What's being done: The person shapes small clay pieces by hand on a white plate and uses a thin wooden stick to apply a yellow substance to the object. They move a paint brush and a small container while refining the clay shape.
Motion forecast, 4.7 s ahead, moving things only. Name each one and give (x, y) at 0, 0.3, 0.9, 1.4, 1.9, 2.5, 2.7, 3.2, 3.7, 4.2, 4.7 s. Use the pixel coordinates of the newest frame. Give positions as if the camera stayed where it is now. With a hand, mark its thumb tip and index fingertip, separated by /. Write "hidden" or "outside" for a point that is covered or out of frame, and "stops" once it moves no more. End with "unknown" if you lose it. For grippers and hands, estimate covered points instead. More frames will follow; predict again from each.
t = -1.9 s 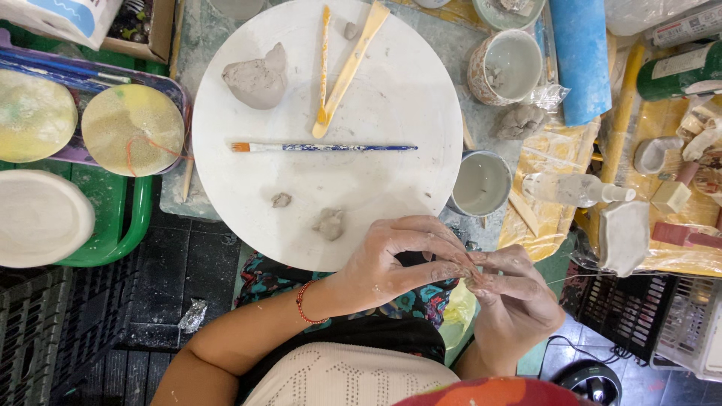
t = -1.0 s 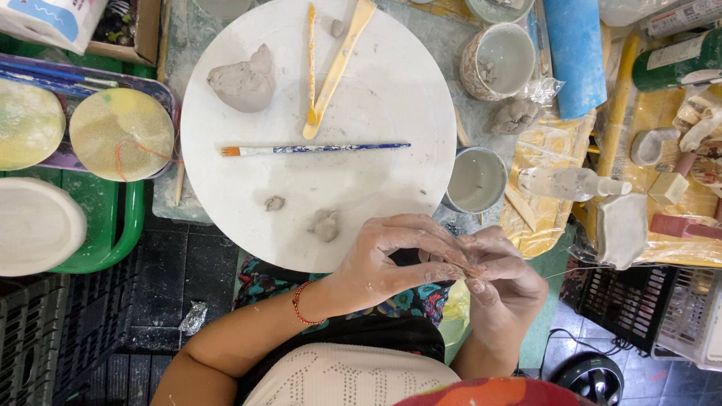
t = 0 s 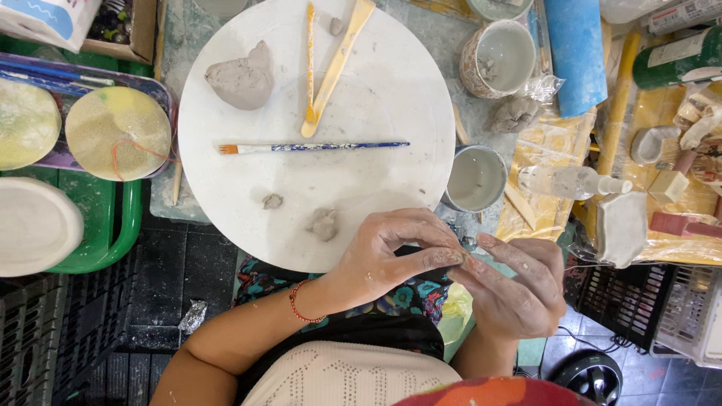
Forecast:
small grey clay piece: (464, 258) (465, 258) (466, 256) (466, 255) (488, 242) (467, 265) (462, 271) (473, 256) (499, 244) (504, 251) (479, 246)
left hand: (451, 259)/(457, 257) (453, 262)/(460, 258) (452, 276)/(461, 255) (452, 264)/(461, 246) (453, 270)/(471, 246) (455, 272)/(462, 247) (453, 278)/(456, 254) (453, 270)/(459, 250) (458, 270)/(488, 245) (457, 276)/(494, 253) (458, 271)/(471, 241)
right hand: (441, 270)/(472, 260) (466, 256)/(476, 255) (470, 248)/(480, 249) (459, 263)/(471, 257) (489, 276)/(495, 248) (508, 285)/(470, 259) (496, 291)/(470, 268) (464, 270)/(482, 251) (487, 245)/(500, 242) (499, 256)/(502, 256) (485, 261)/(473, 254)

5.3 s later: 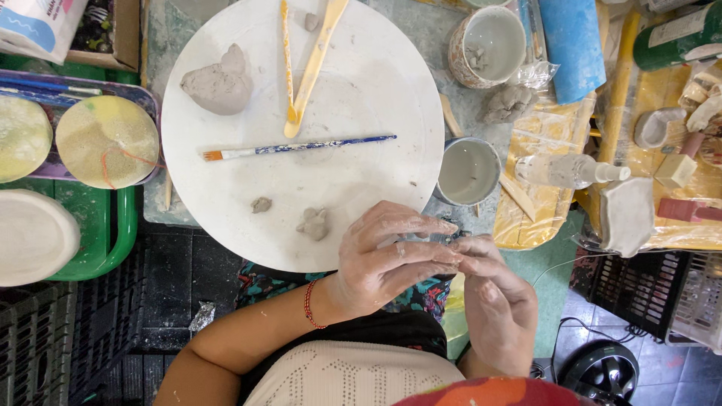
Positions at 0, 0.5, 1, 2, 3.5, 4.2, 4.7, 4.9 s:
small grey clay piece: (460, 266) (466, 268) (463, 271) (464, 263) (458, 273) (444, 274) stops
left hand: (447, 273)/(451, 251) (452, 275)/(459, 257) (453, 274)/(462, 259) (450, 267)/(470, 249) (447, 279)/(452, 252) (449, 292)/(441, 262) (442, 279)/(447, 257) (437, 263)/(450, 245)
right hand: (485, 289)/(465, 266) (469, 271)/(463, 257) (467, 268)/(466, 262) (455, 266)/(463, 253) (458, 286)/(454, 267) (470, 270)/(446, 260) (470, 280)/(441, 265) (471, 278)/(448, 255)

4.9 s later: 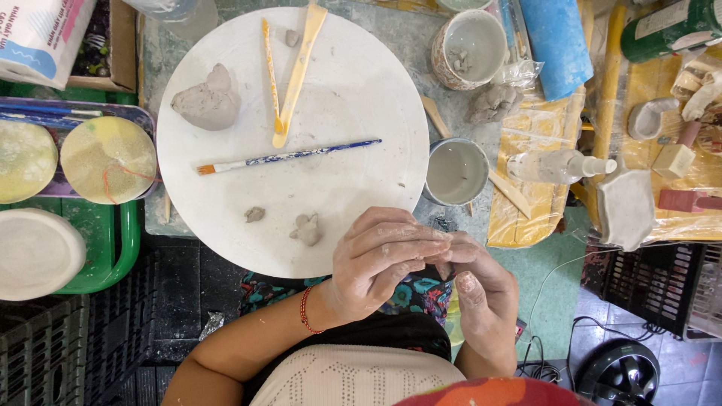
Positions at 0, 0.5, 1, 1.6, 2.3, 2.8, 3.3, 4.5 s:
small grey clay piece: (439, 274) (443, 274) (443, 269) (422, 261) (397, 252) (435, 273) (455, 293) (458, 304)
left hand: (425, 263)/(436, 245) (438, 279)/(444, 260) (415, 284)/(439, 208) (348, 171)/(446, 143) (340, 181)/(431, 144) (426, 262)/(451, 198) (438, 294)/(448, 288) (438, 313)/(447, 292)
right hand: (461, 277)/(440, 255) (429, 280)/(433, 258) (433, 271)/(456, 264) (407, 334)/(409, 251) (415, 321)/(416, 251) (422, 275)/(448, 269) (445, 310)/(471, 291) (452, 299)/(474, 297)

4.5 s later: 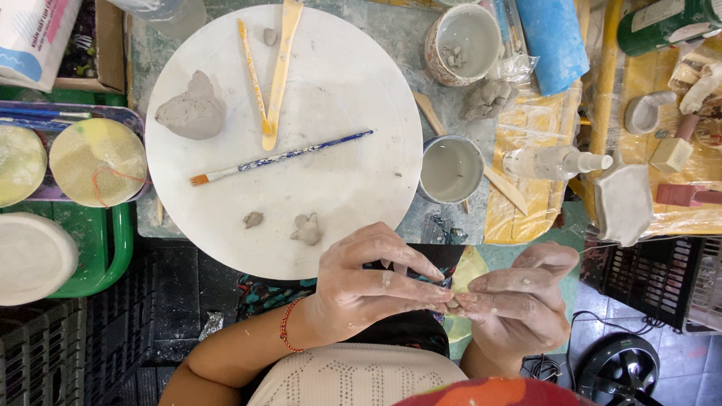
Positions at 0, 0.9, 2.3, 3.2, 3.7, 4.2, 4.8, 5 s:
small grey clay piece: (452, 303) (446, 306) (436, 338) (434, 333) (440, 294) (442, 292) (439, 290) (433, 286)
left hand: (433, 312)/(441, 292) (423, 309)/(432, 292) (426, 345)/(456, 278) (428, 337)/(438, 303) (431, 304)/(442, 282) (432, 304)/(443, 285) (431, 299)/(436, 282) (425, 292)/(436, 285)
right hand: (448, 298)/(470, 296) (444, 297)/(467, 296) (439, 335)/(447, 326) (438, 327)/(452, 318) (448, 304)/(466, 292) (433, 303)/(461, 283) (447, 305)/(461, 282) (440, 299)/(460, 281)

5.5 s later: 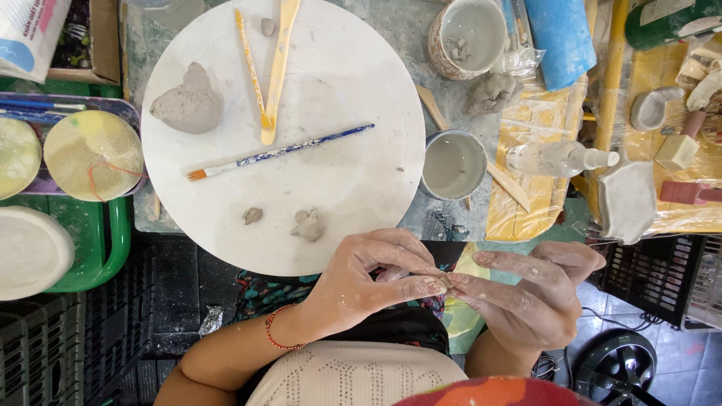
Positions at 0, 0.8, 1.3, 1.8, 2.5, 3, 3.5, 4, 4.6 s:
right hand: (445, 300)/(466, 276) (452, 288)/(470, 275) (447, 288)/(466, 276) (444, 287)/(462, 269) (446, 285)/(462, 266) (447, 293)/(463, 269) (447, 293)/(466, 270) (449, 285)/(467, 273) (446, 286)/(462, 284)

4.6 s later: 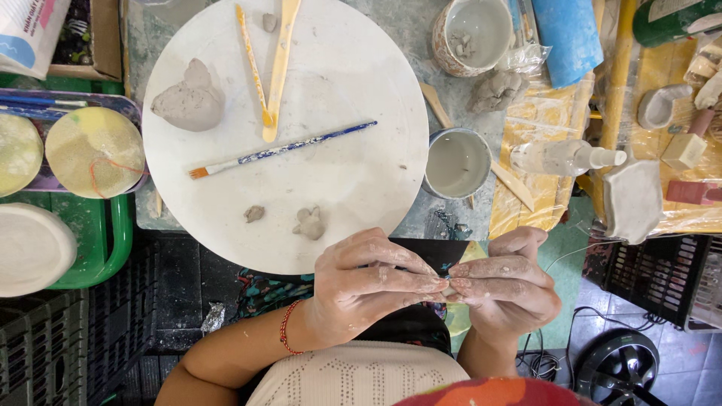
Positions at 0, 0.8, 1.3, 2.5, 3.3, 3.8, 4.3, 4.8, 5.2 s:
small grey clay piece: (448, 292) (436, 292) (432, 287) (431, 320) (418, 285) (409, 263) (409, 229) (411, 235) (406, 240)
thin wooden stick: (472, 202) (472, 202) (472, 202) (472, 202) (472, 202) (472, 202) (496, 190) (522, 177) (465, 140)
left hand: (430, 298)/(435, 280) (423, 293)/(435, 285) (419, 288)/(429, 280) (420, 311)/(427, 295) (435, 317)/(453, 304) (406, 269)/(410, 248) (403, 238)/(422, 212) (404, 243)/(416, 229) (400, 251)/(407, 228)
right hand: (448, 286)/(464, 284) (426, 296)/(449, 280) (425, 297)/(446, 273) (424, 319)/(440, 304) (460, 308)/(440, 298) (508, 229)/(517, 213) (469, 202)/(484, 195) (523, 203)/(530, 199) (487, 174)/(497, 168)

